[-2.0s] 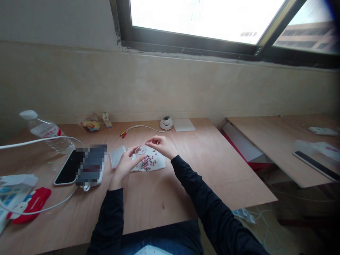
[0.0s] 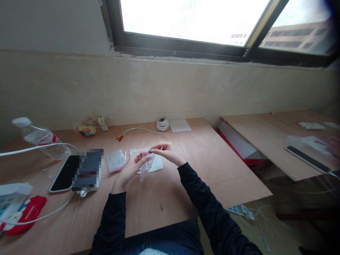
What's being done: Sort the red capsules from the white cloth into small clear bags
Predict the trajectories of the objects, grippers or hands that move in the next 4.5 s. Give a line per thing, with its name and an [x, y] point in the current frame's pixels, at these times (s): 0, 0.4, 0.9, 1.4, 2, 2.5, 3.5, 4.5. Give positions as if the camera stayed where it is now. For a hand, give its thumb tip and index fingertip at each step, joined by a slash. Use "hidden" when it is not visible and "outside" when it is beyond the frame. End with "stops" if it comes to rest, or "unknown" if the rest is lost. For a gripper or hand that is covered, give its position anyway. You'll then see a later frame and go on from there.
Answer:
small clear zip bag: [146, 166] [146, 161] [155, 161] [155, 160] [156, 160] [156, 160] [158, 163] [163, 168]
left hand: [149, 157]/[151, 154] [141, 147]/[156, 150] [151, 152]/[152, 153] [150, 152]/[150, 152] [156, 155]/[156, 154] [157, 155]/[157, 155] [157, 156]/[160, 154] [161, 162]/[160, 163]
right hand: [152, 151]/[151, 150] [154, 154]/[152, 148] [165, 153]/[163, 153] [165, 153]/[164, 154] [164, 154]/[162, 154] [162, 155]/[161, 155] [159, 157]/[159, 156] [166, 163]/[164, 165]

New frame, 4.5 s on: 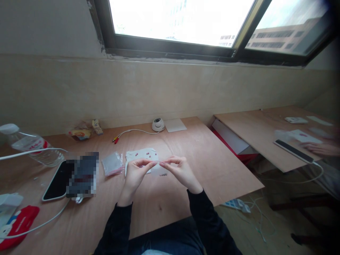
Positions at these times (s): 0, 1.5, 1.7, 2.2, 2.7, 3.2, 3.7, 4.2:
small clear zip bag: [158, 169] [157, 141] [157, 142] [158, 144] [159, 147] [162, 148] stops
small clear zip bag: hidden hidden hidden hidden [112, 163] [114, 163] [113, 163] [119, 155]
left hand: [156, 162]/[156, 163] [150, 138]/[150, 135] [137, 144]/[139, 141] [113, 169]/[111, 164] [113, 172]/[110, 166] [112, 172]/[109, 165] [112, 172]/[111, 165] [119, 163]/[111, 156]
right hand: [161, 163]/[160, 165] [158, 143]/[156, 136] [157, 146]/[157, 140] [158, 147]/[158, 140] [157, 147]/[158, 139] [136, 163]/[135, 152] [126, 174]/[125, 168] [124, 168]/[120, 170]

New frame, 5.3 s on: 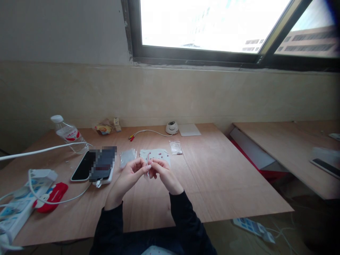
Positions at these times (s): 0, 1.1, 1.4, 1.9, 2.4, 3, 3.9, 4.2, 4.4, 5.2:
small clear zip bag: [147, 167] [151, 159] [149, 159] [153, 160] [153, 170] [148, 164] stops
left hand: [151, 167]/[146, 173] [152, 161]/[152, 168] [146, 158]/[146, 163] [154, 162]/[156, 161] [156, 176]/[159, 160] [154, 169]/[149, 158] stops
right hand: [150, 162]/[150, 172] [153, 161]/[156, 170] [152, 163]/[156, 171] [156, 161]/[154, 157] [155, 171]/[153, 165] [168, 157]/[167, 155] [161, 157]/[161, 156] [162, 158]/[162, 158] [161, 157]/[161, 157] [160, 167]/[159, 165]

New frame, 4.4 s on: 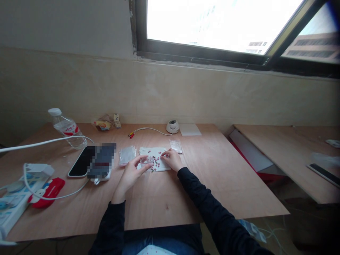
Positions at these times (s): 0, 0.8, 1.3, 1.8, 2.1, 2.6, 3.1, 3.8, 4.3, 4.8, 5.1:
red capsule: hidden [159, 166] [158, 168] [150, 160] hidden hidden hidden hidden hidden hidden hidden
left hand: [152, 165]/[149, 157] [153, 166]/[149, 158] [153, 167]/[151, 160] [155, 170]/[153, 161] [153, 170]/[150, 160] [153, 169]/[152, 159] [152, 172]/[151, 160] [152, 172]/[150, 160] [151, 172]/[149, 160] [152, 172]/[151, 160] [151, 169]/[149, 157]
right hand: [161, 156]/[161, 156] [160, 166]/[159, 164] [159, 168]/[159, 167] [152, 160]/[152, 161] [157, 160]/[156, 159] [155, 173]/[156, 170] [155, 160]/[156, 161] [156, 165]/[156, 163] [154, 172]/[156, 170] [151, 161]/[152, 159] [152, 158]/[151, 158]

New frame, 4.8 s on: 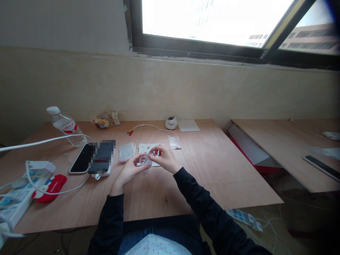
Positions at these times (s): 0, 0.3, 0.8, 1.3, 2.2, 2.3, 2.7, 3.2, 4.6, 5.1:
small clear zip bag: [145, 161] [145, 158] [148, 162] [148, 160] [151, 157] [152, 158] [153, 157] [152, 158] stops
left hand: [150, 166]/[149, 155] [149, 163]/[147, 152] [141, 153]/[145, 147] [146, 156]/[149, 151] [159, 169]/[159, 163] [160, 171]/[159, 166] [158, 162]/[159, 163] [143, 150]/[144, 151] [150, 154]/[149, 154] [152, 156]/[152, 154]
right hand: [149, 156]/[150, 154] [150, 153]/[149, 153] [151, 154]/[149, 153] [154, 151]/[154, 153] [156, 146]/[155, 147] [157, 144]/[157, 145] [159, 144]/[158, 145] [159, 151]/[157, 150] [158, 152]/[157, 153] [156, 154]/[154, 155]

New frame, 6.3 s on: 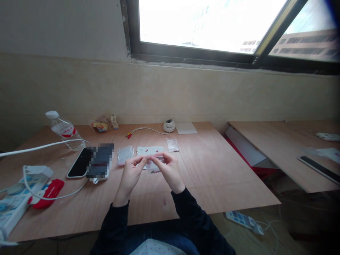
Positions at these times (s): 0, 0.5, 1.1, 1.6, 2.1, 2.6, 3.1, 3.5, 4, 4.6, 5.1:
small clear zip bag: [153, 164] [153, 166] [167, 162] [174, 148] [173, 146] [173, 146] [171, 144] [170, 144] [174, 145] stops
left hand: [150, 158]/[154, 158] [150, 158]/[152, 161] [167, 155]/[168, 159] [173, 144]/[172, 143] unknown
right hand: [152, 157]/[152, 158] [153, 158]/[152, 161] [172, 154]/[168, 154] [177, 144]/[175, 142] [176, 142]/[174, 139] [178, 143]/[180, 136] [169, 147]/[175, 139] [168, 146]/[174, 140] [160, 147]/[165, 139] [147, 158]/[150, 150] [142, 161]/[141, 158]

